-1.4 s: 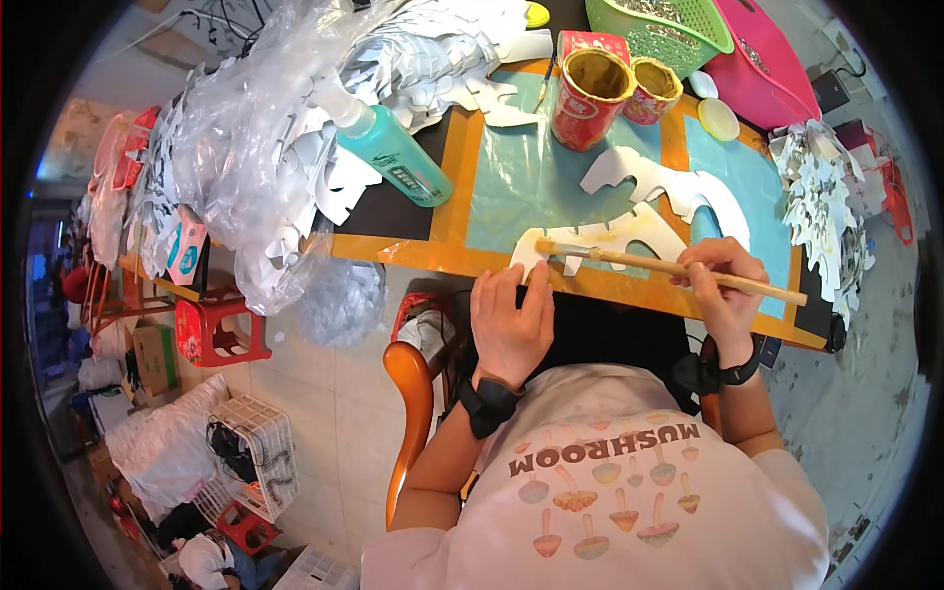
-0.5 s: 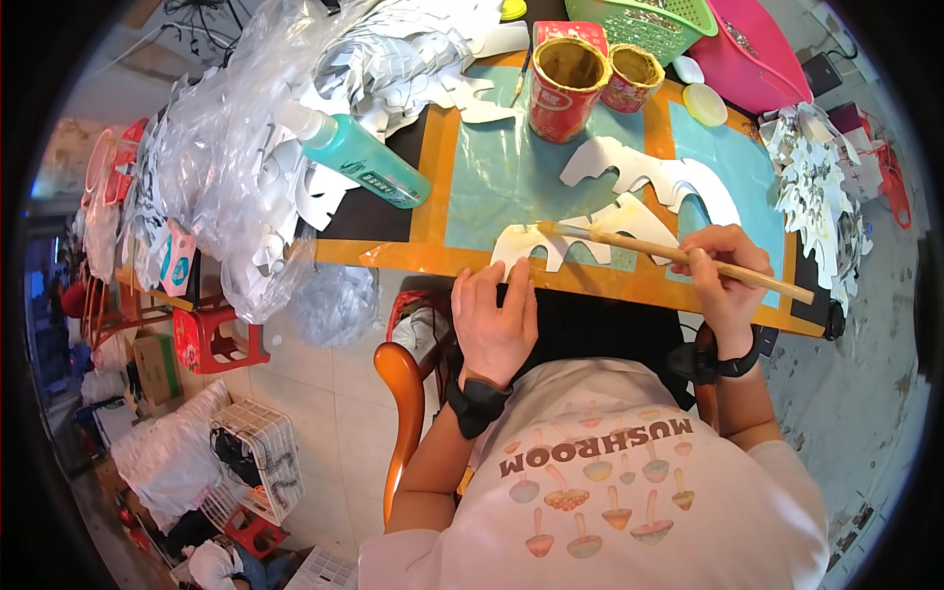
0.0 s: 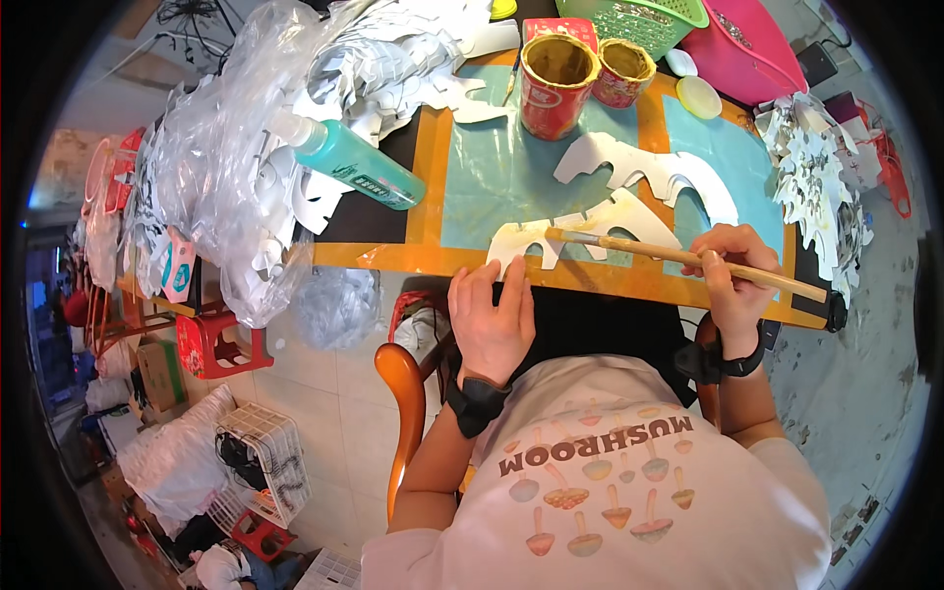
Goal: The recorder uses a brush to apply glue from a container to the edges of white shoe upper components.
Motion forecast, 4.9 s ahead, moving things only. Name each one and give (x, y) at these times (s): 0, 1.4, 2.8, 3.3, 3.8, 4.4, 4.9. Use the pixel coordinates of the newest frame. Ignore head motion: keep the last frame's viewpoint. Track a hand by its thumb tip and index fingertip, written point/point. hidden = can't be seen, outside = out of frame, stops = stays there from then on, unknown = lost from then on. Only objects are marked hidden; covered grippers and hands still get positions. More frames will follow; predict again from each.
wooden-handled glue brush: (686, 258) (693, 227) (727, 224) (746, 219) (685, 17) (708, 31) (783, 80)
right hand: (702, 252)/(697, 250) (731, 210)/(716, 221) (757, 208)/(744, 223) (783, 210)/(769, 219) (660, 2)/(662, 20) (745, 2)/(729, 16) (842, 123)/(831, 125)

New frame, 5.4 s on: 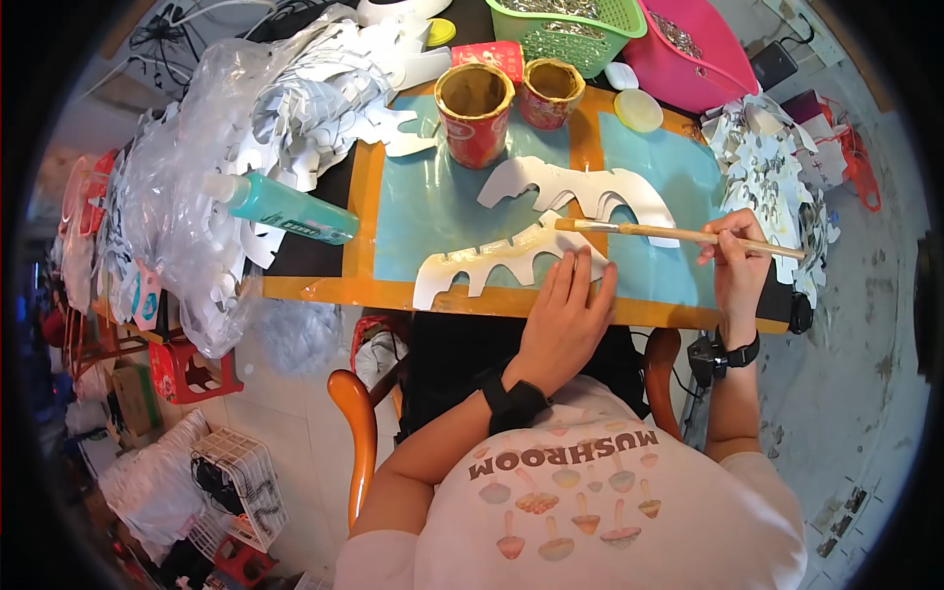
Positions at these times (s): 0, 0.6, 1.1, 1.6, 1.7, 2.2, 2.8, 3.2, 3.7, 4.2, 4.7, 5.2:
wooden-handled glue brush: (681, 235) (668, 234) (672, 237) (677, 241) (676, 238) (671, 231) (688, 244) (670, 251) (659, 243) (669, 232) (647, 68) (625, 33)
right hand: (722, 228)/(721, 226) (705, 228)/(704, 233) unknown

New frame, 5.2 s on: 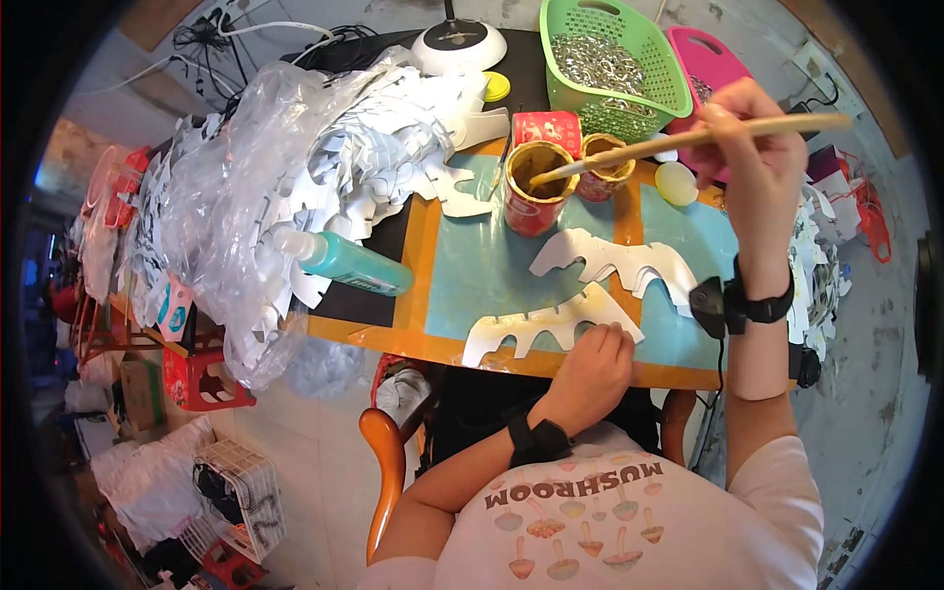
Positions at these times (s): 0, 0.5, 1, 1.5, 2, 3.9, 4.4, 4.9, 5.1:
wooden-handled glue brush: (687, 139) (762, 171) (685, 305) (682, 318) (680, 321) (657, 326) (676, 332) (712, 321) (707, 325)
right hand: (705, 109)/(700, 123) (842, 211)/(832, 192) (730, 300)/(731, 294) (706, 325)/(711, 317) (709, 331)/(711, 322) (686, 335)/(686, 326) (702, 338)/(704, 333) (729, 332)/(730, 327) (727, 335)/(729, 330)

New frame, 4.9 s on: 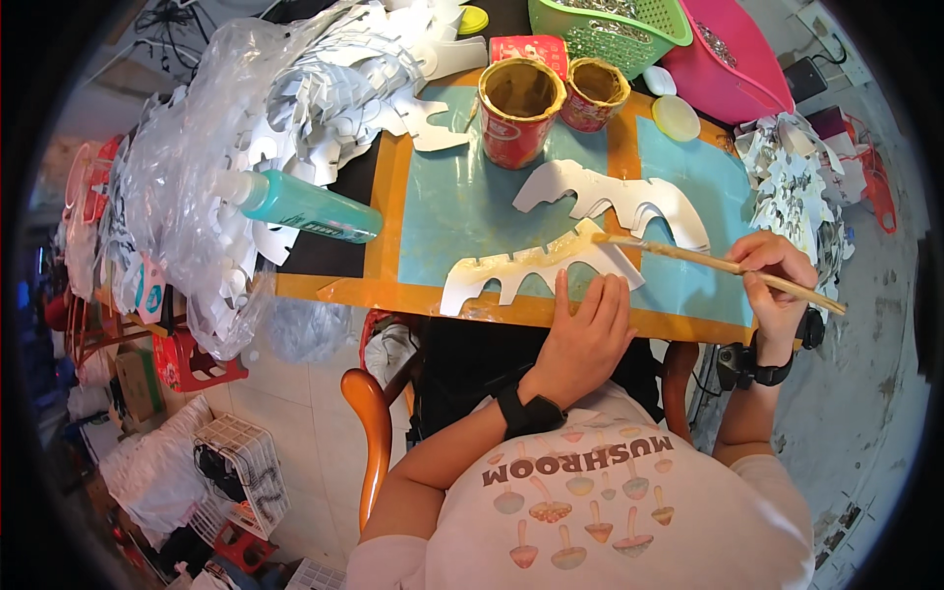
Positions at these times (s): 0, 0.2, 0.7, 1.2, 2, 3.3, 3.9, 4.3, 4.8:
wooden-handled glue brush: (723, 265) (717, 270) (657, 285) (643, 266) (608, 267) (710, 279) (645, 231) (769, 236) (788, 141)
white notched shoe upper piece: (538, 261) (538, 261) (538, 261) (538, 261) (538, 261) (538, 261) (542, 257) (677, 269) (767, 255)
left hand: (628, 334)/(622, 284) (628, 334)/(622, 284) (628, 335)/(622, 286) (628, 335)/(622, 284) (624, 347)/(623, 304) (477, 322)/(465, 304) (455, 301)/(436, 287) (537, 344)/(532, 328) (524, 209)/(504, 179)
right hand: (742, 279)/(743, 274) (740, 282)/(742, 277) (682, 292)/(681, 283) (672, 253)/(672, 262) (624, 261)/(625, 270) (735, 274)/(733, 285) (643, 288)/(641, 269) (739, 285)/(750, 269) (789, 199)/(784, 177)

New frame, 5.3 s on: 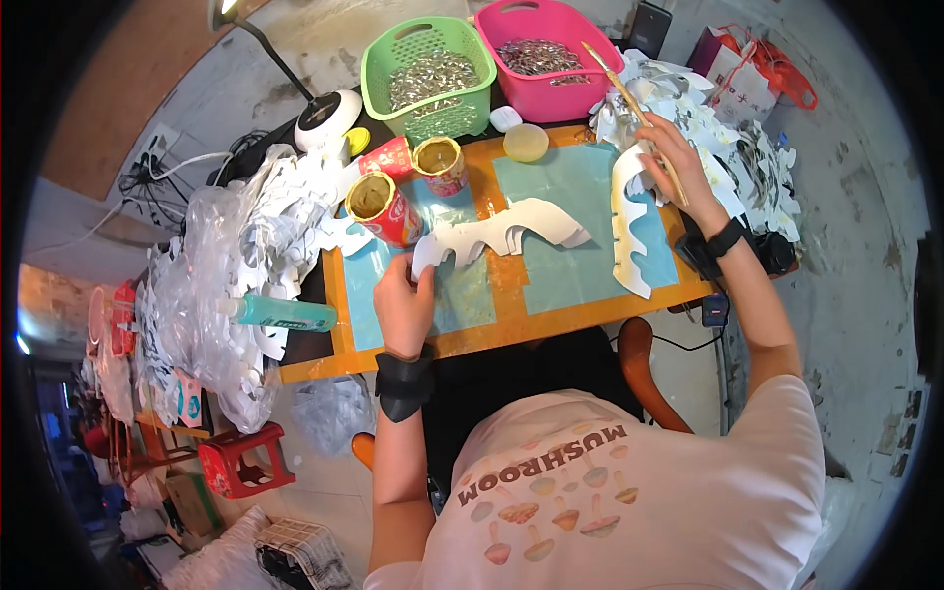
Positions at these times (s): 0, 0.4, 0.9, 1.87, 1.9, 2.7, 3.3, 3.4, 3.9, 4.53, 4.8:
wooden-handled glue brush: (639, 114) (629, 100) (645, 87) (379, 120) (379, 120) (498, 108) (519, 36) (523, 126) (465, 306) (471, 295) (466, 301)
white notched shoe upper piece: (622, 215) (607, 211) (604, 226) stops
white notched shoe upper piece: (487, 232) (440, 251) (429, 265) (433, 302) stops
left hand: (426, 268)/(417, 261) (382, 297)/(378, 291) (375, 318)/(366, 310) (386, 351)/(367, 339) (383, 348)/(363, 336) (393, 352)/(373, 340) (394, 356)/(382, 347) (395, 359)/(385, 351) (420, 368)/(407, 348) (440, 371)/(426, 343) (440, 370)/(426, 344)
right hand: (648, 155)/(641, 135) (638, 152)/(631, 132) (658, 102)/(646, 81) (356, 144)/(375, 146) (355, 150)/(376, 151) (521, 56)/(508, 75) (576, 52)/(534, 44) (571, 120)/(537, 108) (474, 295)/(479, 296) (478, 278)/(486, 286) (473, 284)/(479, 292)

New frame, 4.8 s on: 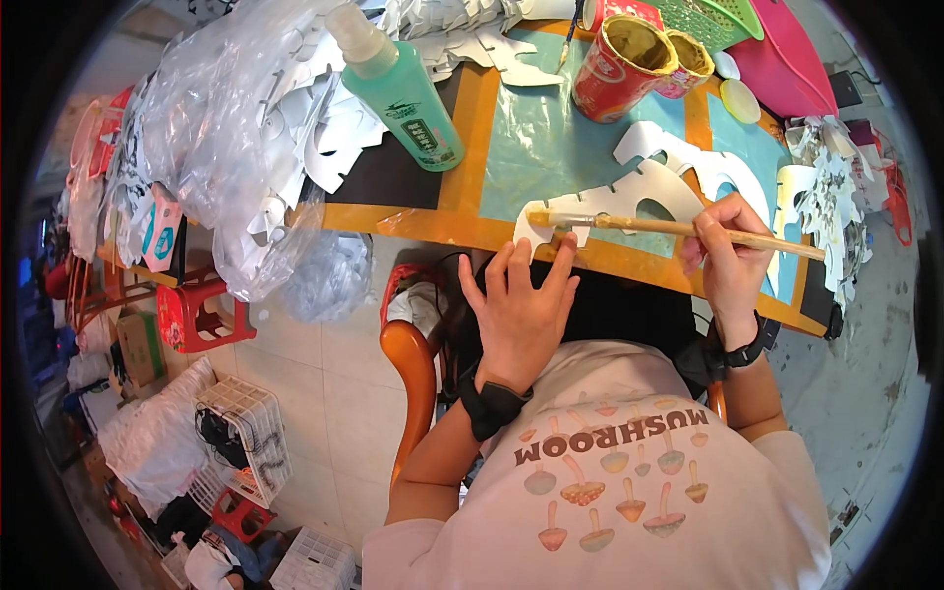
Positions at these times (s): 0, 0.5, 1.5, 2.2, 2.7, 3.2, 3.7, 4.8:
wooden-handled glue brush: (679, 227) (680, 228) (799, 222) (849, 267) (742, 280) (680, 302) (679, 320) (722, 314)
white notched shoe upper piece: (608, 199) (608, 199) (614, 203) (743, 137) (599, 221) (604, 226) stops
left hand: (567, 282)/(570, 244) (567, 283)/(572, 241) (548, 248)/(552, 209) (761, 138)/(750, 123) (535, 224)/(499, 201) (539, 229)/(502, 194) (532, 231)/(532, 220) (526, 231)/(530, 219)
right hand: (701, 215)/(701, 226) (702, 215)/(702, 229) (841, 251)/(831, 254) (864, 318)/(858, 307) (766, 289)/(773, 277) (698, 313)/(700, 306) (694, 330)/(699, 327) (728, 318)/(733, 320)

